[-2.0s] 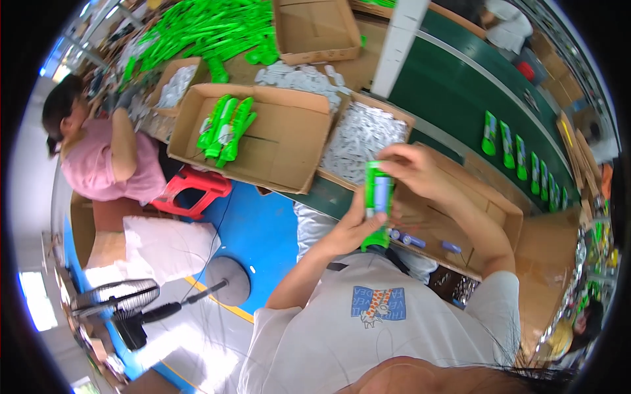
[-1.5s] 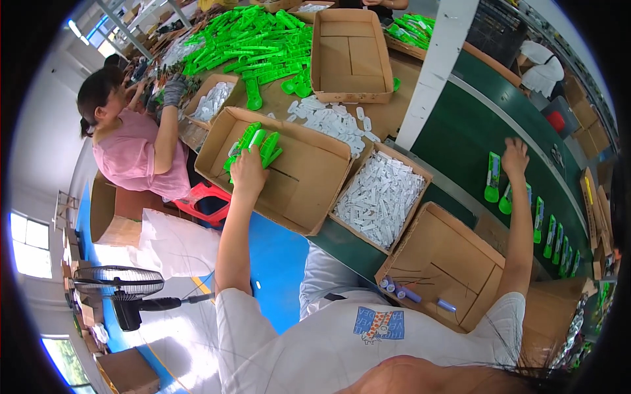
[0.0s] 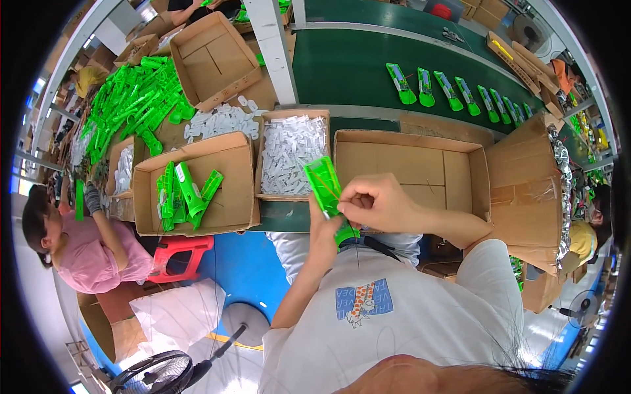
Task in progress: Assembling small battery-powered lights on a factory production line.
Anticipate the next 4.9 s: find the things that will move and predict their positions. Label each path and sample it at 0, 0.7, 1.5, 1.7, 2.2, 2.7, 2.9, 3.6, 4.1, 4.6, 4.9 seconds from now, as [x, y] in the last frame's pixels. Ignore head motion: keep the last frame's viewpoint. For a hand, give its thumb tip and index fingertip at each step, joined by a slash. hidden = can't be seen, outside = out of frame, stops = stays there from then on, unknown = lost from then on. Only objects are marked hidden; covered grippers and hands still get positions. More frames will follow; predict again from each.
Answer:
green plastic light housing: [330, 199] [314, 209] [288, 212] [285, 214] [296, 218] [297, 214] [303, 209] [406, 88] stops
green plastic light housing: [189, 191] [189, 191] [189, 191] [189, 191] [189, 191] [189, 191] [189, 191] [210, 182] [286, 189] [297, 198] [340, 201]
green plastic light housing: [207, 193] [207, 193] [207, 193] [207, 193] [207, 193] [207, 193] [207, 193] [264, 184] [286, 185] stops
lavender cylindrical battery: hidden [363, 224] [283, 202] [280, 202] [294, 205] [298, 200] [305, 197] [404, 84] stops
lavender cylindrical battery: [377, 216] [377, 216] [377, 216] [377, 216] [377, 216] [377, 216] [377, 216] [377, 216] [377, 216] [377, 211] [351, 187]
small white plastic piece: hidden hidden hidden hidden [299, 156] [288, 181] [293, 176] hidden hidden hidden hidden
left hand: [335, 215]/[327, 187] [325, 217]/[318, 200] [308, 216]/[294, 200] [304, 216]/[290, 203] [313, 221]/[302, 203] [307, 208]/[308, 204] [316, 206]/[315, 197] [212, 183]/[218, 175] [292, 193]/[283, 169] [316, 204]/[300, 185] [354, 215]/[339, 186]
right hand: [346, 211]/[350, 209] [368, 237]/[363, 220] [310, 176]/[299, 173] [304, 159]/[300, 153] [298, 158]/[297, 157] [296, 179]/[295, 169] [299, 172]/[296, 161] [340, 95]/[328, 83] [303, 189]/[304, 192] [381, 212]/[380, 201] [359, 200]/[365, 195]

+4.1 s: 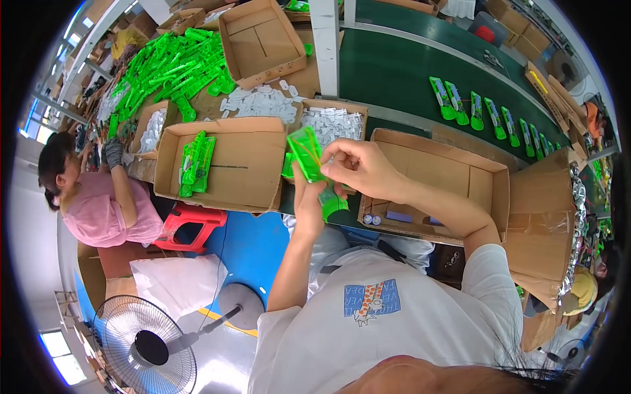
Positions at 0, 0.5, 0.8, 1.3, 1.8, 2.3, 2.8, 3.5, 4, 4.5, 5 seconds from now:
green plastic light housing: [317, 171] [324, 183] [365, 194] [312, 191] [336, 199] [334, 193] [420, 73] [433, 97] stops
green plastic light housing: [290, 166] [290, 166] [290, 166] [290, 166] [290, 166] [290, 166] [329, 174] [336, 162] [340, 171] [344, 173] [349, 212]
lavender cylindrical battery: [398, 216] [398, 213] [378, 182] [309, 178] [333, 185] [331, 180] [426, 63] [433, 91] stops
small white plastic piece: hidden hidden hidden hidden [335, 145] [327, 158] hidden hidden hidden hidden hidden
left hand: [320, 177]/[315, 154] [341, 193]/[329, 171] [375, 211]/[365, 180] [330, 198]/[318, 180] [343, 201]/[339, 184] [341, 190]/[338, 178] [320, 174]/[326, 151] [334, 166]/[340, 151] [341, 179]/[342, 160] [346, 184]/[345, 167] [357, 218]/[354, 202]
right hand: [332, 175]/[332, 178] [400, 214]/[402, 204] [383, 197]/[389, 193] [336, 147]/[331, 144] [340, 150]/[341, 142] [337, 159]/[344, 151] [430, 53]/[426, 51] [360, 178]/[357, 182] [349, 176]/[354, 173] [357, 196]/[362, 195] [375, 206]/[367, 195]

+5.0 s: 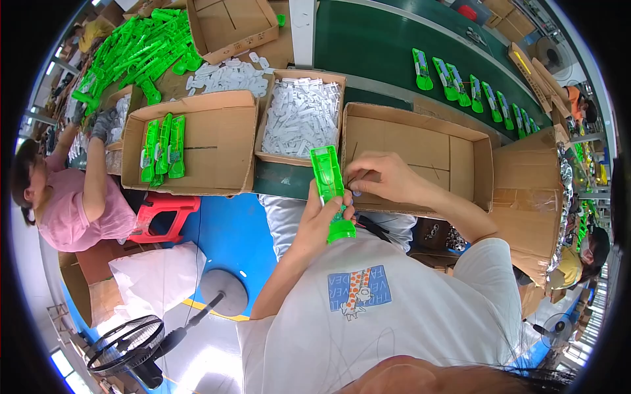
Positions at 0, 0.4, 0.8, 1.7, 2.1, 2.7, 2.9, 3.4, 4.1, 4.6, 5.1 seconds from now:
green plastic light housing: [331, 192] [328, 182] [335, 179] [288, 187] [296, 187] [306, 182] [303, 183] [304, 179] [419, 69] [429, 65] [429, 65]
green plastic light housing: [164, 144] [164, 144] [164, 144] [164, 144] [164, 144] [164, 144] [164, 144] [164, 144] [161, 152] [321, 134] [322, 163]
lavender cylindrical battery: [356, 192] [369, 194] [336, 166] [285, 172] [293, 172] [303, 169] [301, 170] [303, 166] [417, 62] [428, 59] [428, 59]
small white plastic piece: hidden hidden hidden hidden [293, 121] [286, 136] [297, 135] [292, 143] hidden hidden hidden
left hand: [339, 198]/[335, 180] [338, 189]/[332, 171] [347, 188]/[339, 159] [297, 191]/[291, 170] [300, 194]/[302, 170] [303, 185]/[311, 167] [300, 177]/[310, 167] [311, 177]/[309, 168] [184, 167]/[175, 162] [325, 170]/[293, 136] [315, 166]/[332, 157]
right hand: [358, 183]/[349, 173] [381, 203]/[362, 196] [355, 192]/[336, 172] [300, 136]/[294, 130] [295, 131]/[291, 125] [288, 137]/[282, 132] [298, 131]/[295, 127] [302, 142]/[313, 133] [415, 43]/[413, 41] [334, 95]/[322, 88] [346, 170]/[333, 175]

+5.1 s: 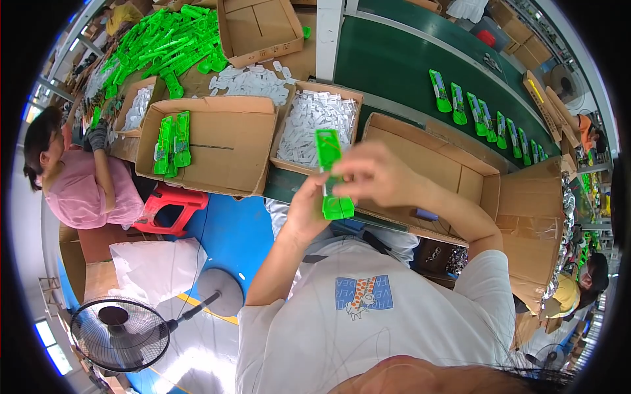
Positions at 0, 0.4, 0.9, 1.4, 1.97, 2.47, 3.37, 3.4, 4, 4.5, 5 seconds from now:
green plastic light housing: [333, 174] [332, 178] [334, 173] [338, 170] [323, 189] [327, 194] [307, 195] [303, 193] [319, 191] [326, 193] [336, 190]
lavender cylindrical battery: hidden hidden hidden hidden [351, 212] [358, 210] [304, 184] [300, 180] [314, 178] [322, 178] [332, 176]
small white plastic piece: hidden hidden hidden hidden hidden hidden hidden hidden [323, 137] [314, 151] [319, 150]
left hand: [326, 177]/[343, 170] [335, 195]/[334, 161] [335, 185]/[339, 168] [339, 181]/[339, 169] [332, 197]/[327, 178] [335, 200]/[332, 176] [318, 205]/[311, 177] [312, 203]/[306, 176] [322, 187]/[322, 185] [329, 188]/[330, 183] [341, 195]/[339, 172]
right hand: [355, 184]/[343, 188] [343, 180]/[342, 180] [345, 177]/[350, 173] [351, 176]/[357, 173] [360, 209]/[352, 203] [365, 208]/[353, 202] [329, 178]/[311, 176] [325, 153]/[311, 152] [328, 136]/[324, 132] [315, 153]/[312, 147] [332, 148]/[326, 140]

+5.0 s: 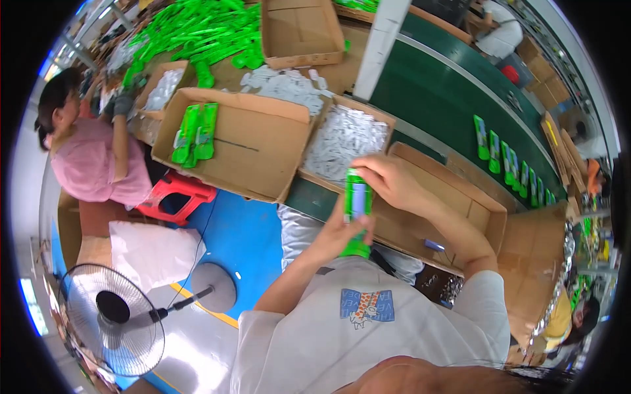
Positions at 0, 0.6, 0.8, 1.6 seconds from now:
green plastic light housing: [357, 212] [473, 135] stops
green plastic light housing: [206, 131] [206, 141] [287, 131] [361, 211]
green plastic light housing: [192, 138] [192, 138] [250, 129] [254, 140]
lavender cylindrical battery: [359, 199] [450, 148] [479, 131] [479, 131]
left hand: [367, 221]/[367, 196] [215, 149]/[201, 138] [277, 155]/[266, 131] [358, 209]/[367, 194]
right hand: [364, 173]/[360, 164] [465, 100]/[463, 97] [407, 129]/[401, 112] [387, 235]/[374, 236]

